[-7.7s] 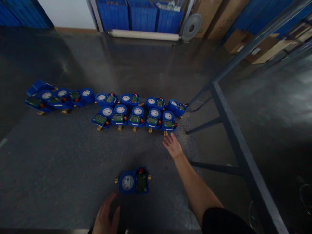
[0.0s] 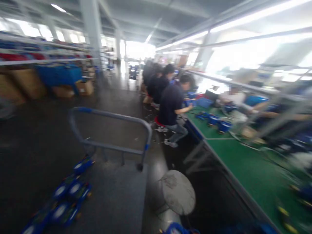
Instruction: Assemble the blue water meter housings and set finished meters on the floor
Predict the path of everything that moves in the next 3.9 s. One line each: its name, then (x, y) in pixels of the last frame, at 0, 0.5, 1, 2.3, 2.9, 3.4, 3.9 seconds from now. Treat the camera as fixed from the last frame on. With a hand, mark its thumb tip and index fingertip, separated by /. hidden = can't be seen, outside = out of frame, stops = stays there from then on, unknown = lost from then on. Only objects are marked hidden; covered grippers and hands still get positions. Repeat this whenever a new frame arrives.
blue water meter: (64, 212) (64, 212) (64, 212) (64, 212) (64, 212) (64, 212) (69, 206)

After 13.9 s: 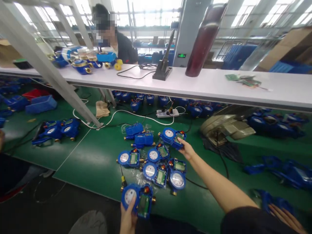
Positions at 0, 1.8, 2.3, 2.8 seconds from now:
blue water meter: (137, 199) (139, 183) (139, 184) hidden
blue water meter: (173, 138) (164, 137) (164, 138) hidden
left hand: (133, 196)/(127, 193) (137, 179)/(133, 179) (119, 220)/(116, 217) outside
right hand: (178, 138)/(176, 139) (172, 139)/(171, 140) (172, 139)/(178, 137) outside

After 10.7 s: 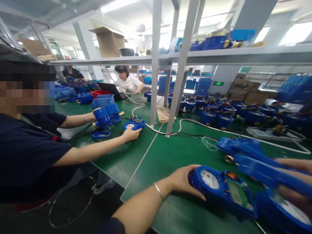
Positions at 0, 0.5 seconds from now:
left hand: (208, 207)/(204, 168) (101, 118)/(110, 113)

